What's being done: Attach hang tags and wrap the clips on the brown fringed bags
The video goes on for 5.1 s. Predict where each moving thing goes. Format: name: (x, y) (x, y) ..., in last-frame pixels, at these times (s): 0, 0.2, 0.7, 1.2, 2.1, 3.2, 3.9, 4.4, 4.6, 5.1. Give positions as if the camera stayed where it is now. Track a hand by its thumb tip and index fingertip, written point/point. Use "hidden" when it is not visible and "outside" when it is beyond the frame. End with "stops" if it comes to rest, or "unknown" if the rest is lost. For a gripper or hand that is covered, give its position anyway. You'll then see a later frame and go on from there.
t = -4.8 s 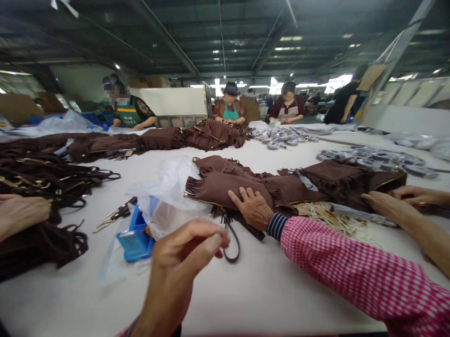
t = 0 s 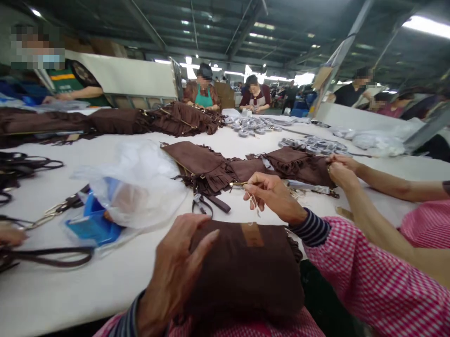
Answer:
brown fringed bag: (243, 270) (242, 281) (222, 290) (222, 290) (226, 265) (219, 272) (213, 270) (210, 268) (207, 266) (204, 266)
kraft paper hang tag with string: (252, 235) (238, 245) (197, 275) (211, 321) (234, 262) (234, 263) (233, 261) (232, 262) (229, 262) (225, 262)
left hand: (213, 233)/(210, 222) (235, 235)/(230, 225) (208, 241)/(209, 249) (231, 278)/(237, 289) (189, 237)/(186, 234) (181, 231)/(178, 239) (191, 223)/(192, 220) (194, 207)/(194, 212) (193, 205)/(193, 212) (191, 204)/(190, 213)
right hand: (244, 186)/(250, 191) (219, 196)/(226, 202) (219, 222)/(213, 212) (238, 266)/(227, 273) (211, 222)/(212, 221) (198, 223)/(196, 225) (203, 219)/(198, 221) (204, 217)/(201, 219) (204, 217)/(198, 219) (202, 218)/(196, 221)

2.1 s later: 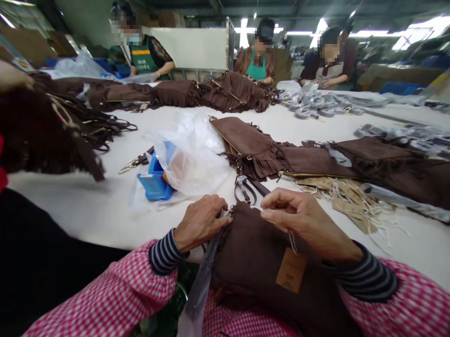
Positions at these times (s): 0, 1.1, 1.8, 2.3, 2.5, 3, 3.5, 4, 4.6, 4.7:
brown fringed bag: (271, 262) (262, 267) (257, 263) (254, 260) (251, 257) (249, 256) stops
kraft paper hang tag with string: (291, 270) (281, 264) (280, 261) (279, 263) (277, 262) (273, 261) (270, 260) (265, 259) stops
left hand: (231, 216)/(227, 212) (223, 208)/(218, 214) (235, 204)/(236, 201) (240, 188)/(238, 193) (239, 186)/(237, 193) (238, 184)/(234, 192) (235, 189)/(233, 193) stops
right hand: (264, 211)/(263, 210) (241, 205)/(239, 207) (248, 203)/(242, 204) (249, 202)/(246, 202) (249, 201)/(243, 202) (248, 203)/(242, 204) (244, 202)/(239, 205) (238, 199)/(236, 205) (235, 201)/(232, 202) (234, 202)/(232, 203)

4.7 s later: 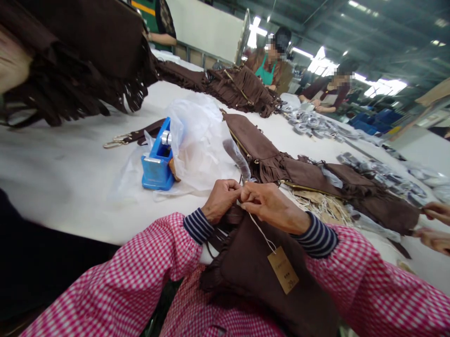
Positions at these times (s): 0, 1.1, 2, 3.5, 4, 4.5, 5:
brown fringed bag: (266, 265) (260, 272) (263, 264) stops
left hand: (248, 193)/(244, 196) (246, 209)/(251, 200) (250, 209)/(250, 210) (249, 210)/(250, 213) (251, 209)/(251, 211) (254, 206)/(253, 202) (251, 206)/(250, 207)
right hand: (247, 205)/(246, 206) (251, 210)/(246, 205) (259, 208)/(254, 214) (254, 211)/(258, 217) (256, 208)/(261, 216) (256, 212)/(258, 215) (261, 209)/(258, 213)

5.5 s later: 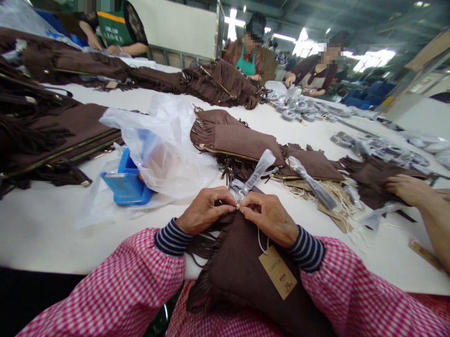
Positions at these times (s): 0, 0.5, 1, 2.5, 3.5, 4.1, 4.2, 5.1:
brown fringed bag: (252, 271) (253, 271) (251, 274) (251, 261) (250, 267) (240, 235) (234, 223) (237, 223)
kraft paper hang tag with string: (278, 272) (278, 272) (277, 271) (253, 236) (243, 224) (238, 230) (236, 227) hidden
left hand: (236, 208)/(238, 210) (236, 207)/(239, 211) (233, 206)/(236, 209) (233, 202)/(233, 197) (222, 189)/(219, 198) (226, 197)/(233, 188) (230, 201)/(235, 190) (231, 209)/(240, 191)
right hand: (245, 210)/(241, 212) (241, 206)/(242, 210) (245, 209)/(242, 212) (230, 191)/(231, 197) (243, 239)/(240, 226) (239, 242)/(230, 225) (243, 241)/(231, 220) (240, 198)/(234, 197)

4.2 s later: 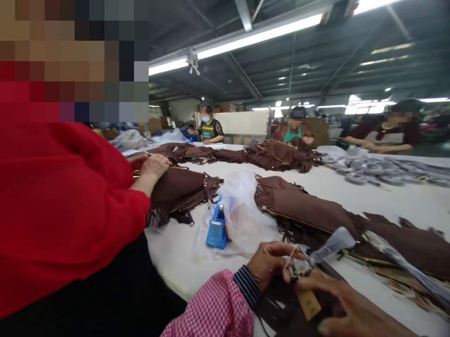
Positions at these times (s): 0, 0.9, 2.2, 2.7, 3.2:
brown fringed bag: (302, 307) (303, 308) (308, 286) (304, 184) (286, 157)
left hand: (297, 265)/(301, 256) (300, 275)/(307, 257) outside/(326, 296) (288, 142)/(280, 147) unknown
right hand: (318, 323)/(300, 291) (308, 266)/(300, 264) unknown

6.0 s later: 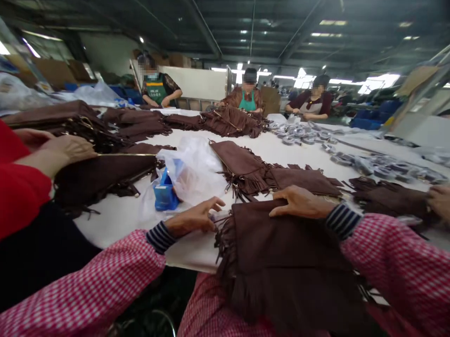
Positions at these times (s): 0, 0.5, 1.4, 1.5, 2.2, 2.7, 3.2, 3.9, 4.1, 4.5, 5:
brown fringed bag: (288, 257) (268, 242) (267, 247) (274, 247) (275, 249) (276, 251) (284, 244) (261, 240) stops
kraft paper hang tag with string: hidden hidden hidden hidden hidden (338, 233) (334, 231) (267, 226) (267, 225) (269, 228) (270, 230)
left hand: (215, 226)/(227, 205) (224, 219)/(225, 216) (233, 224)/(233, 227) (234, 224)/(232, 230) unknown
right hand: (270, 214)/(278, 211) (235, 223)/(232, 213) (236, 217)/(233, 213) (241, 217)/(239, 214) (358, 226)/(355, 230) (351, 250)/(355, 257) (316, 201)/(325, 209) (242, 202)/(241, 205) (240, 200)/(239, 204) (242, 203)/(239, 206) (245, 206)/(242, 208)

